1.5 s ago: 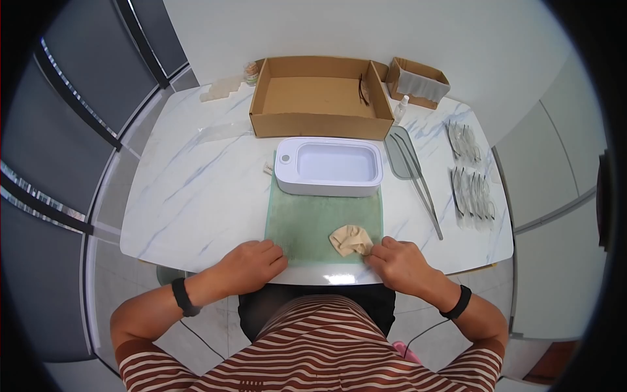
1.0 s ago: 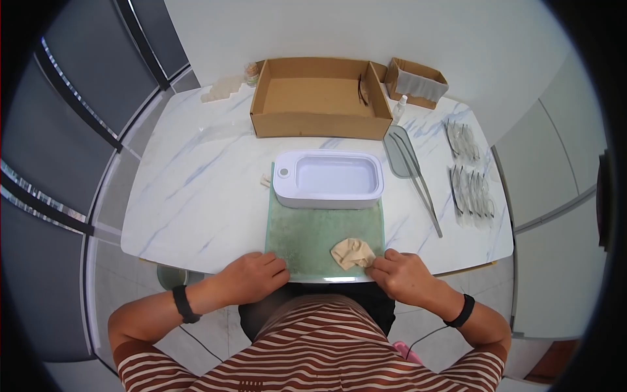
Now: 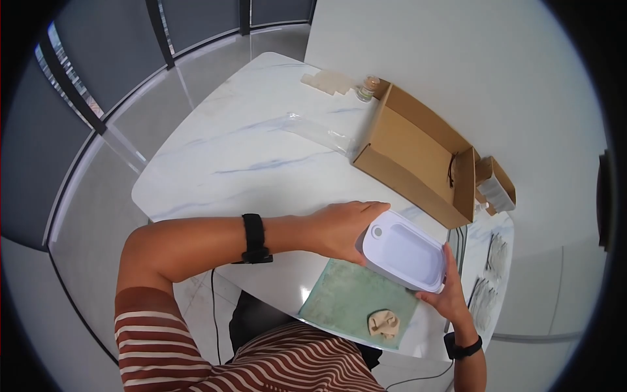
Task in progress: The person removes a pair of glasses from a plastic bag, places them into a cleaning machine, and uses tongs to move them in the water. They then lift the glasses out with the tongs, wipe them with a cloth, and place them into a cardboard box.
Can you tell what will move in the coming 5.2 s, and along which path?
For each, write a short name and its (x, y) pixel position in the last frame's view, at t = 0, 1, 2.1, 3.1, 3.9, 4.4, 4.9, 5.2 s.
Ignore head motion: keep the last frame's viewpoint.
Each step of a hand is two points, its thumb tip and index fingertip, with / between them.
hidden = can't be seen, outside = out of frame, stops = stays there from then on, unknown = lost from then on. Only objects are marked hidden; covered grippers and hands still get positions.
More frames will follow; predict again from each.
white ultrasonic cleaner: (404, 253) (427, 231) (411, 239) stops
green towel mat: (361, 297) (361, 297) (361, 297) (361, 297) (361, 297) (361, 297) (361, 297) (374, 279)
left hand: (362, 260)/(384, 206) (378, 235)/(403, 173) (369, 250)/(393, 192) (364, 142)/(358, 125) (368, 137)/(358, 142) (360, 146)/(348, 144) (356, 199)/(353, 194) (355, 209)/(355, 201)
right hand: (416, 298)/(446, 244) (436, 272)/(472, 218) (421, 284)/(454, 231) (478, 223)/(477, 218) (471, 215)/(461, 220) (478, 233)/(473, 228) (449, 256)/(441, 255) (435, 255)/(434, 252)

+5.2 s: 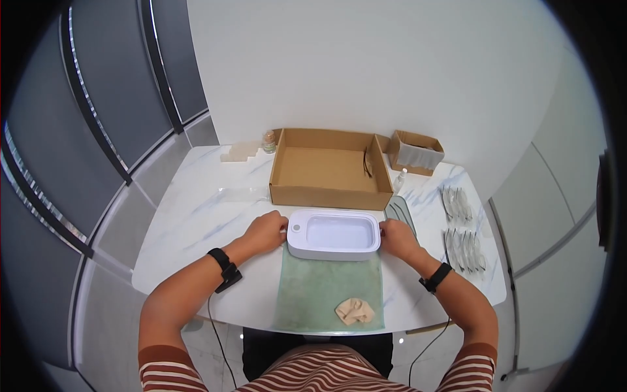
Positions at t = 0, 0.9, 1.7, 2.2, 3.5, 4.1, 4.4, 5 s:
white ultrasonic cleaner: (333, 234) (333, 232) (332, 217) stops
green towel mat: (330, 279) (330, 280) (329, 265) stops
glasses with black temples: hidden hidden hidden hidden hidden (451, 201) (448, 194) (323, 205)
clear plastic bag: hidden hidden hidden hidden hidden (455, 195) (450, 183) (326, 198)
left hand: (285, 233)/(285, 228) (285, 226)/(283, 227) (284, 214)/(282, 216) (284, 301)/(282, 288) (406, 199)/(397, 199) (451, 212)/(445, 212) (439, 190)/(436, 190) (291, 173)/(301, 186)
right hand: (379, 236)/(378, 234) (378, 229)/(378, 230) (374, 216)/(378, 217) (382, 276)/(384, 268) (461, 212)/(463, 213) (453, 213)/(457, 213) (461, 198)/(463, 200) (377, 210)/(378, 206)

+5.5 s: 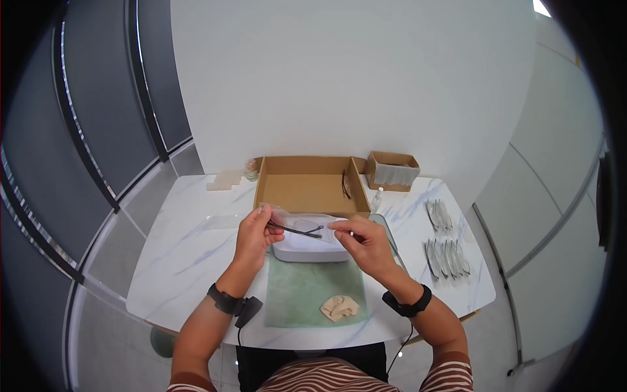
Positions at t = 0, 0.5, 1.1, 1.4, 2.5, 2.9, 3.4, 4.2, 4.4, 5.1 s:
glasses with black temples: (297, 229) (310, 236) (311, 233) (312, 230) (317, 242) stops
clear plastic bag: (295, 222) (306, 228) (293, 225) (275, 219) (217, 210) (234, 209) (229, 214) stops
left hand: (265, 205)/(275, 217) (277, 208)/(290, 215) (261, 206)/(275, 212) (248, 203)/(262, 208) (195, 202)/(198, 205) (217, 198)/(219, 204) (198, 177)/(193, 187) (273, 237)/(270, 229) (271, 243)/(270, 233) (281, 254)/(279, 234)
right hand: (336, 234)/(332, 227) (341, 239)/(340, 235) (343, 237)/(345, 235) (343, 233)/(344, 233) (349, 224)/(349, 221) (358, 232)/(358, 230) (392, 241)/(393, 231) (392, 268)/(402, 251) (398, 259)/(403, 250) (402, 255)/(401, 246)

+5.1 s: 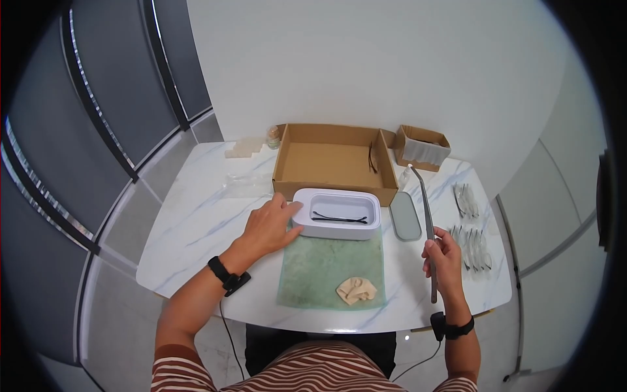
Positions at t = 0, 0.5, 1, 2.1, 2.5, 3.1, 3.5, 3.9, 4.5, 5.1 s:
long metal tongs: (430, 232) (438, 233) (450, 222) (389, 213) (396, 195) (392, 208) (396, 205) (395, 201) (402, 209) (401, 203)
left hand: (299, 229)/(298, 206) (284, 199)/(281, 201) (231, 183)/(239, 205) (253, 195)/(257, 213) (257, 195)/(260, 213) (259, 196)/(263, 214) (258, 196)/(262, 213) (259, 196)/(263, 214) (281, 190)/(282, 200) (312, 229)/(312, 189)
right hand: (428, 241)/(428, 230) (435, 242)/(434, 230) (447, 231)/(446, 223) (393, 222)/(389, 212) (399, 205)/(396, 194) (394, 217)/(390, 205) (396, 215)/(393, 203) (396, 213)/(391, 202) (403, 221)/(399, 206) (399, 215)/(396, 201)

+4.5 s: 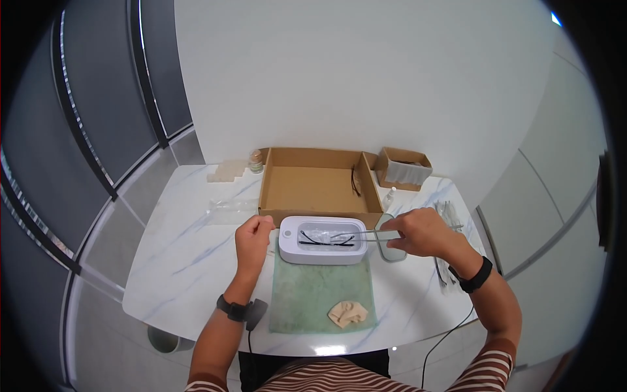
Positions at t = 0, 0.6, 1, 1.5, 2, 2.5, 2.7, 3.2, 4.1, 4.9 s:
long metal tongs: (390, 234) (389, 228) (386, 231) (384, 236) (384, 237) (392, 225) (392, 224) (383, 220) (385, 240) (379, 237)
left hand: (269, 219)/(270, 229) (301, 257)/(299, 217) (298, 256)/(294, 216) (298, 257)/(287, 217) stops
right hand: (391, 246)/(387, 231) (387, 240)/(384, 226) (383, 242)/(381, 230) (380, 248)/(377, 236) (381, 248)/(375, 234) (391, 238)/(387, 223) (391, 236)/(389, 224) (384, 227)/(383, 222) (384, 252)/(381, 236) (378, 246)/(373, 237)

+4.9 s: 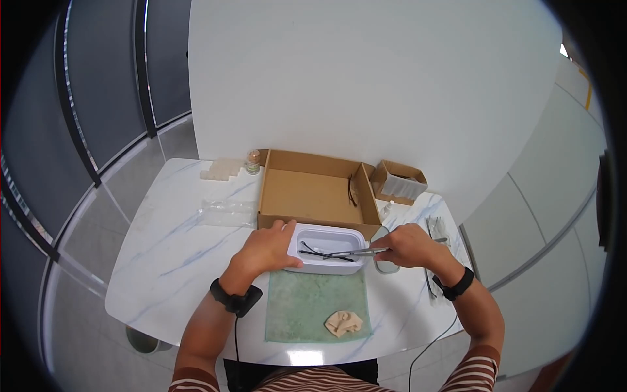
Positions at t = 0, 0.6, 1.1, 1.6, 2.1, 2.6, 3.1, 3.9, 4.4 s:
long metal tongs: (381, 250) (382, 243) (381, 236) (382, 231) (385, 228) (383, 233) (379, 232) (394, 241) (389, 229)
right hand: (380, 259)/(374, 249) (382, 252)/(378, 243) (380, 244)/(373, 238) (383, 239)/(378, 232) (387, 236)/(379, 229) (384, 242)/(378, 234) (379, 241)/(375, 232) (396, 251)/(390, 238) (390, 239)/(387, 228)

